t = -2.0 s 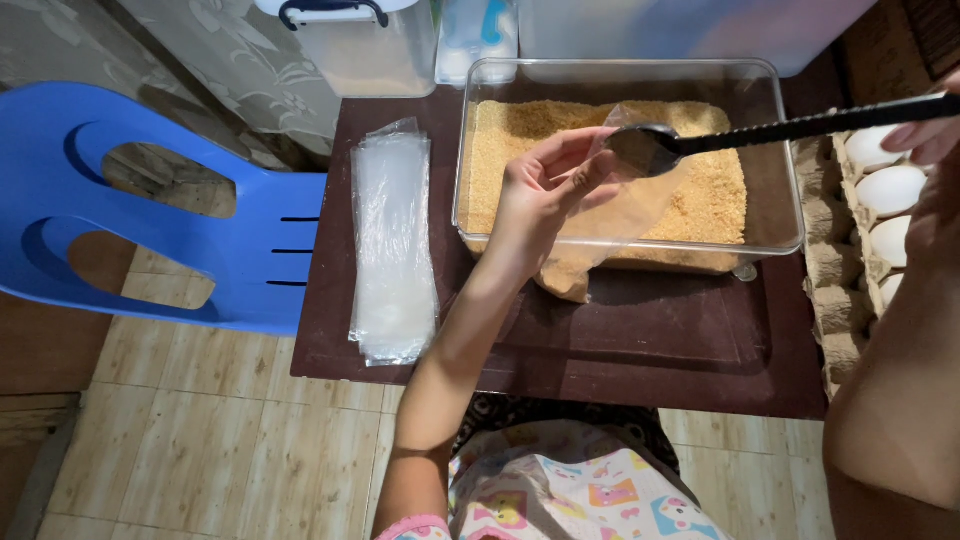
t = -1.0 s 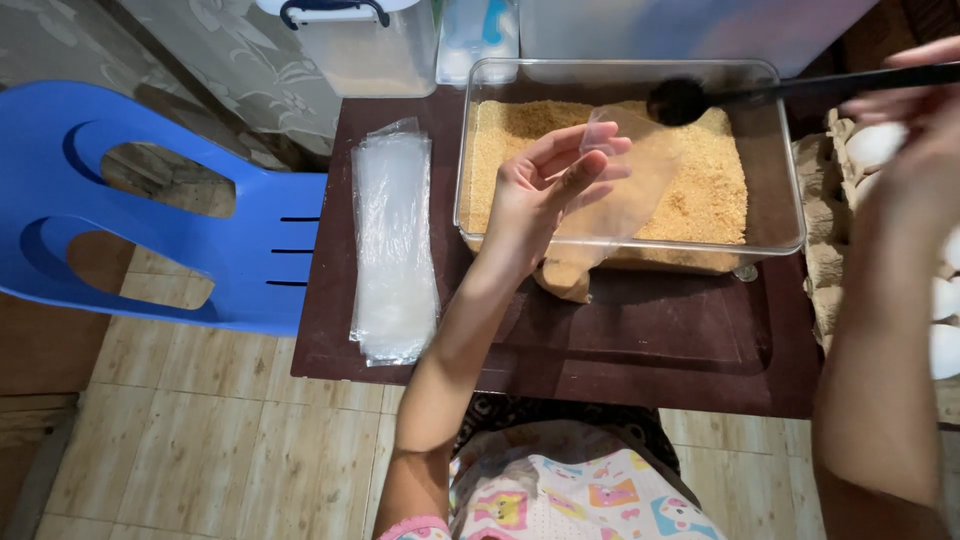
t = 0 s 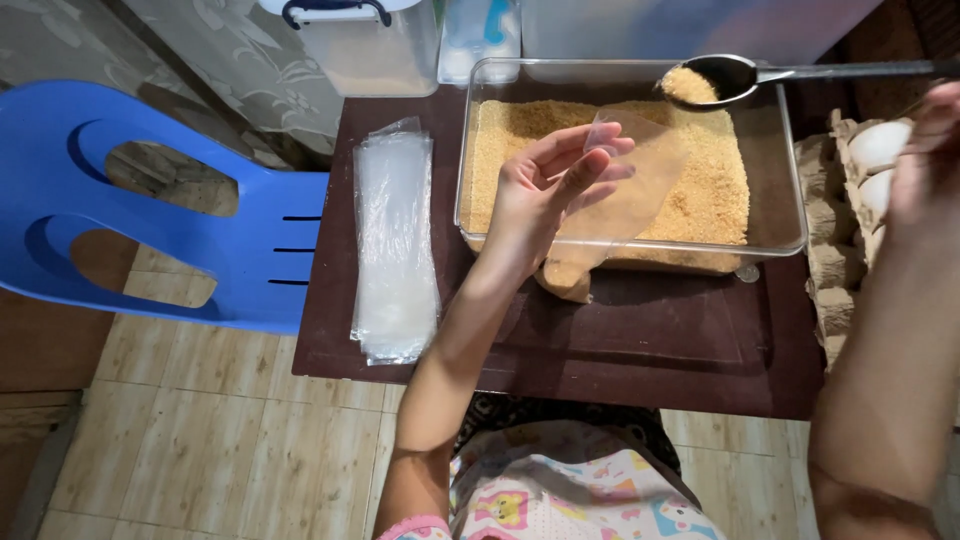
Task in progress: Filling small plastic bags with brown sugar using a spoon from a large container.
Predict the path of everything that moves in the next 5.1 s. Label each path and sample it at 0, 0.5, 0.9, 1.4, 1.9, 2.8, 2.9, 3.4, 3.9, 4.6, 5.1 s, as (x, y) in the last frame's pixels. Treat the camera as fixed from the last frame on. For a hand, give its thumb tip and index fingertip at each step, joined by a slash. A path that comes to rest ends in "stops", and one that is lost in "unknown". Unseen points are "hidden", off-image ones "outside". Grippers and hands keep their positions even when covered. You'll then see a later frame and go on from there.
black long-handled spoon: (818, 72) (806, 109) (798, 134) (803, 92) (722, 179) stops
small clear plastic bag of brown sugar: (606, 218) (603, 216) (606, 218) (611, 218) (608, 215) (658, 164) (656, 168) (656, 169) (623, 161) (564, 135) (613, 127)
left hand: (601, 159)/(614, 130) (603, 161)/(610, 129) (613, 160)/(618, 127) (624, 164)/(629, 150) (629, 150)/(622, 127) (644, 227)/(643, 201) (653, 244)/(661, 187) (642, 227)/(670, 216) (625, 201)/(645, 199) (578, 149)/(563, 168) (563, 130)/(563, 120)

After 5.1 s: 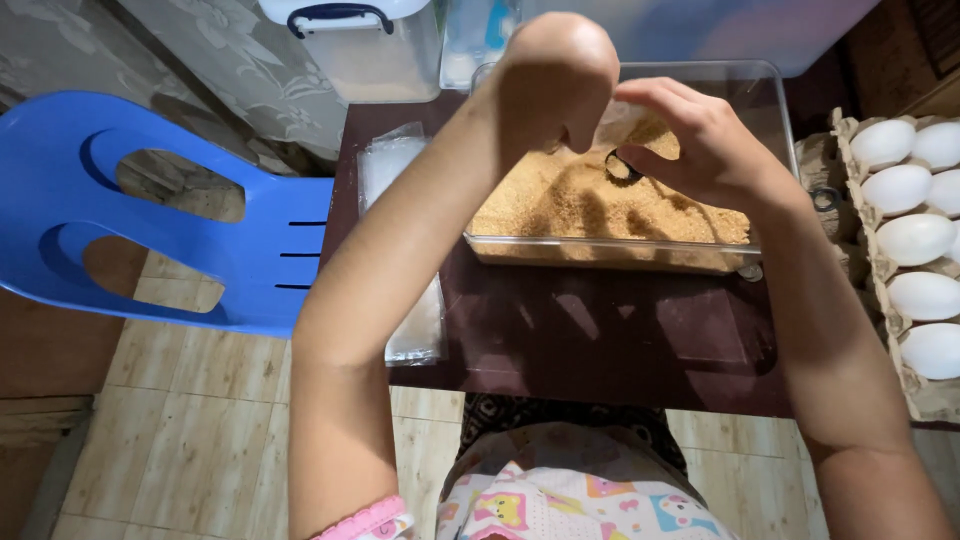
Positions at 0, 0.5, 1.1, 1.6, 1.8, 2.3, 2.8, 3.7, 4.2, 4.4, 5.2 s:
small clear plastic bag of brown sugar: (612, 127) (561, 126) (598, 163) (575, 136) (574, 125) (594, 141) (612, 138) (589, 146) (610, 131) (587, 146) (611, 105)
left hand: (562, 131)/(563, 121) (589, 136)/(567, 148) (614, 159)/(630, 168) (585, 96)/(608, 101) (574, 96)/(608, 97) (603, 111)/(624, 117) (637, 137)/(641, 132) (607, 99)/(614, 121) (619, 120)/(627, 139) (599, 105)/(612, 120) (570, 56)/(584, 52)
right hand: (625, 149)/(612, 97) (618, 154)/(618, 114) (630, 137)/(617, 105) (647, 116)/(638, 92) (657, 104)/(653, 74) (679, 51)/(653, 66) (697, 26)/(672, 23) (647, 122)/(646, 45) (661, 78)/(702, 123) (654, 73)/(664, 25) (660, 86)/(648, 56)

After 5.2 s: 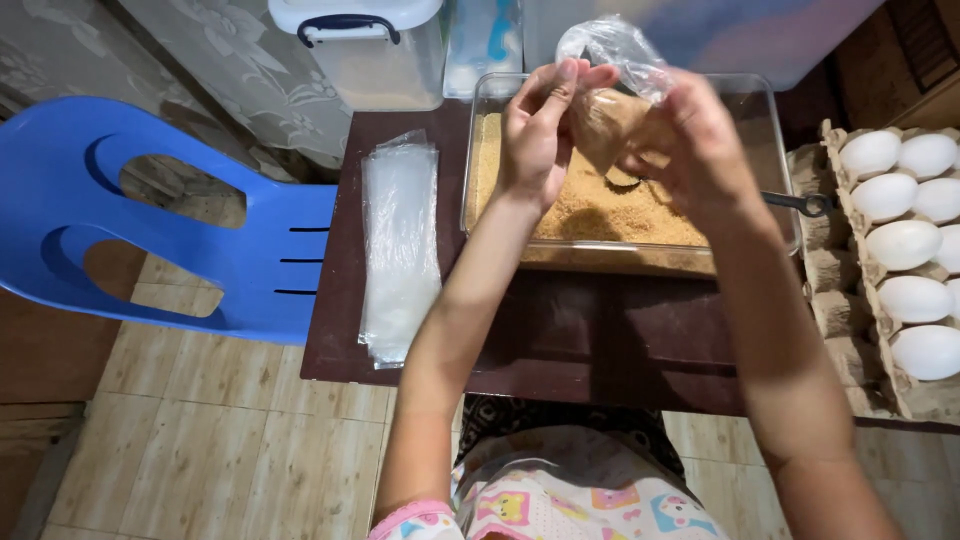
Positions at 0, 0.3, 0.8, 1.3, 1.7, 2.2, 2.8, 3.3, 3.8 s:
small clear plastic bag of brown sugar: (612, 117) (616, 113) (642, 97) (631, 137) (628, 155) (617, 163) (624, 156) (613, 162) (612, 167)
left hand: (573, 70)/(586, 66) (574, 98)/(570, 80) (600, 89)/(599, 75) (592, 102)/(590, 91) (604, 114)/(604, 102) (614, 120)/(614, 104) (616, 112)/(629, 101) (605, 108)/(611, 100) (610, 123)/(625, 109)
right hand: (660, 99)/(647, 71) (628, 146)/(672, 83) (714, 88)/(646, 101) (659, 163)/(656, 120) (658, 150)/(651, 124) (667, 148)/(662, 157) (634, 176)/(635, 142) (644, 161)/(620, 141) (635, 180)/(634, 143)

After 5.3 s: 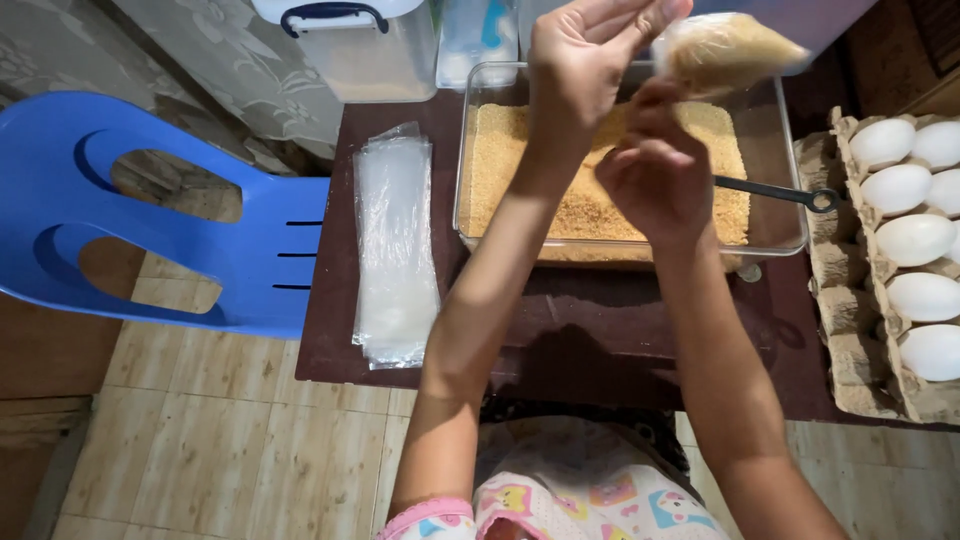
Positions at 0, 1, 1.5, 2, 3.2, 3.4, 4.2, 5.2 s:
small clear plastic bag of brown sugar: (717, 54) (659, 97) (643, 165) (631, 157) (620, 153) (625, 153) (625, 165) (618, 149)
left hand: (678, 15)/outside (649, 131)/(661, 83) (643, 156)/(653, 124) (635, 135)/(638, 109) (613, 116)/(615, 86) (605, 123)/(615, 102) (632, 127)/(624, 104) (616, 125)/(629, 94)
right hand: (655, 116)/(670, 106) (689, 63)/(682, 102) (660, 113)/(653, 109) (648, 109)/(656, 103) (642, 154)/(611, 123) (649, 162)/(618, 123) (623, 138)/(617, 127) (649, 142)/(614, 112)

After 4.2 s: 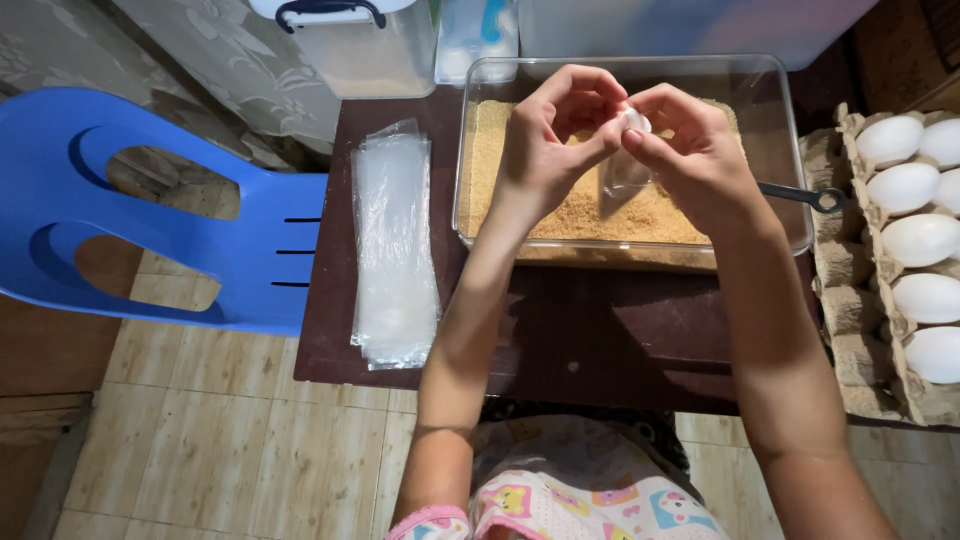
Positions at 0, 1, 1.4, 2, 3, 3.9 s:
small clear plastic bag of brown sugar: (624, 162) (618, 146) (611, 140) (621, 158) (627, 146) (632, 155)
left hand: (632, 124)/(623, 100) (616, 121)/(628, 89) (585, 128)/(615, 84) (648, 136)/(645, 106) (622, 112)/(635, 95) (624, 137)/(631, 105)
right hand: (623, 134)/(616, 123) (648, 138)/(614, 107) (618, 179)/(608, 124) (638, 130)/(620, 119) (648, 135)/(620, 112) (647, 176)/(652, 96)

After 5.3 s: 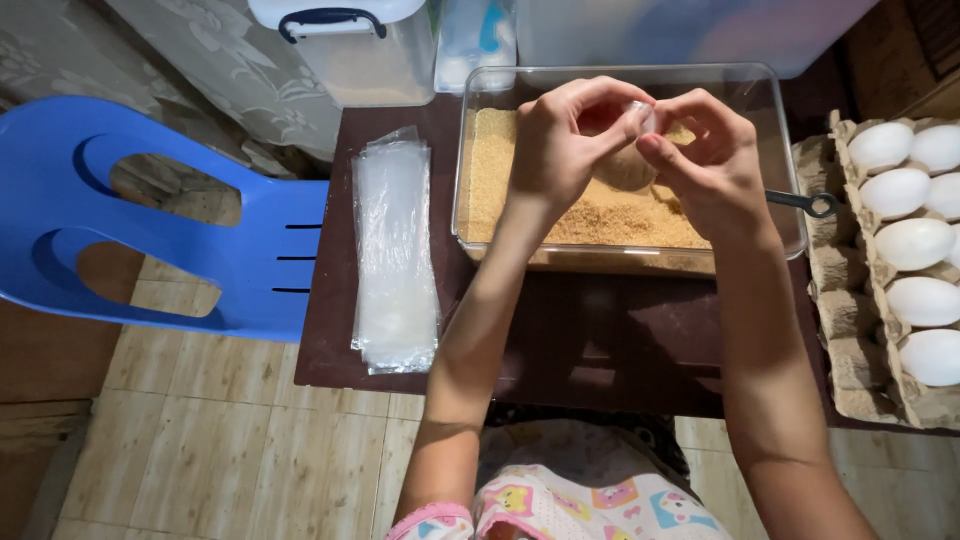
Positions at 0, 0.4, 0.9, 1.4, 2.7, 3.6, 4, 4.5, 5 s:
small clear plastic bag of brown sugar: (629, 156) (623, 163) (626, 165) (613, 179) (618, 183) (518, 237) (502, 326) (503, 306) (472, 290)
left hand: (646, 114)/(649, 108) (636, 125)/(653, 97) (672, 100)/(664, 85) (645, 73)/(637, 66) (640, 150)/(641, 124) (530, 265)/(518, 223) (456, 282)/(441, 231) (456, 266)/(450, 250) (405, 271)/(414, 245)
right hand: (641, 143)/(645, 125) (627, 159)/(636, 140) (636, 151)/(640, 123) (643, 151)/(610, 142) (635, 165)/(611, 146) (531, 251)/(510, 193) (520, 328)/(502, 282) (527, 308)/(523, 280) (471, 311)/(466, 304)

